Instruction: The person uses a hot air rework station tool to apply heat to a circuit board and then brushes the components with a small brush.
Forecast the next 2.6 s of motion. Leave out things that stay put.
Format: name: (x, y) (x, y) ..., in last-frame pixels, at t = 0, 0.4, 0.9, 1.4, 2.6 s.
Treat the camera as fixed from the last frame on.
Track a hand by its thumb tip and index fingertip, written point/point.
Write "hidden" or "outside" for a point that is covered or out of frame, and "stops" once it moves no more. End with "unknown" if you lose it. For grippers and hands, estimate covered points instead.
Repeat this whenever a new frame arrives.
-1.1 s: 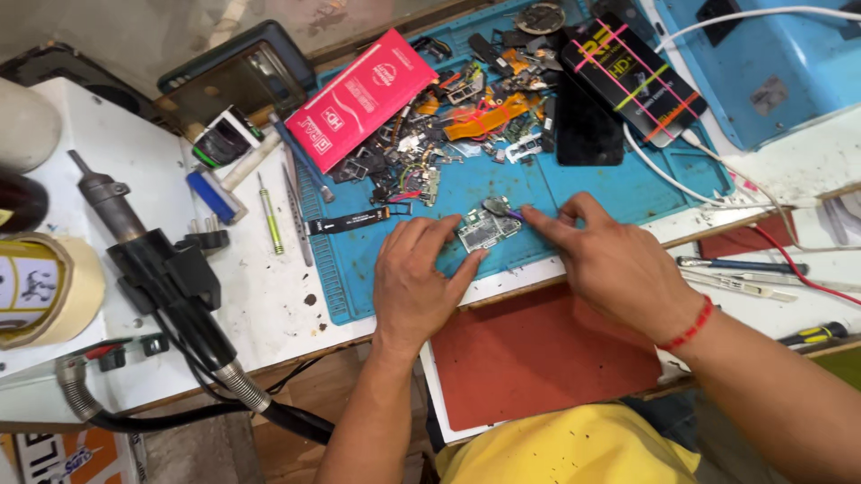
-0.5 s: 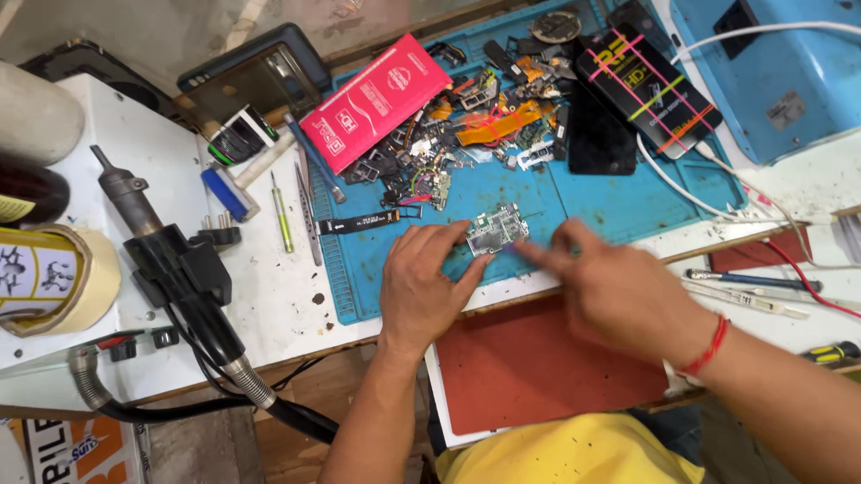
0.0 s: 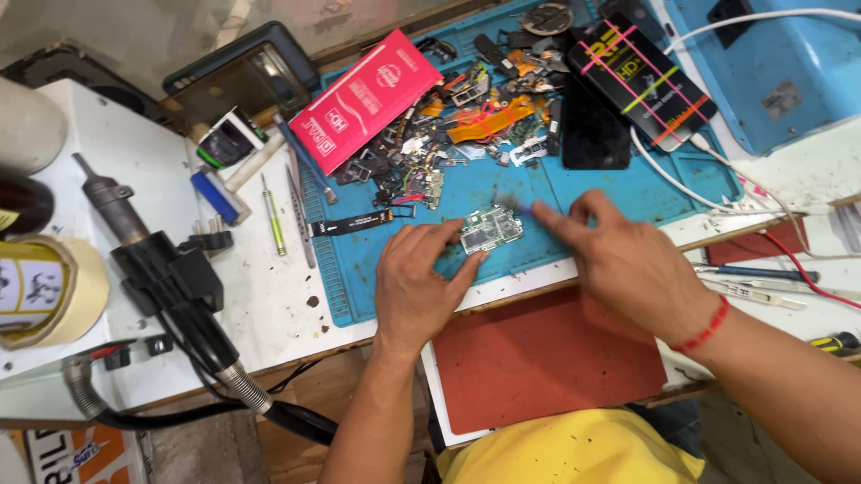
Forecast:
small purple and teal brush: (530, 212) (506, 252) (472, 256) (500, 293) (400, 290)
left hand: (484, 256)/(462, 222) (482, 262)/(461, 238) (480, 270)/(476, 252) (473, 327)/(477, 298) (498, 332)/(472, 302)
right hand: (582, 260)/(532, 214) (548, 282)/(515, 234) (500, 319)/(494, 254) (513, 286)/(502, 240) (513, 278)/(502, 222)

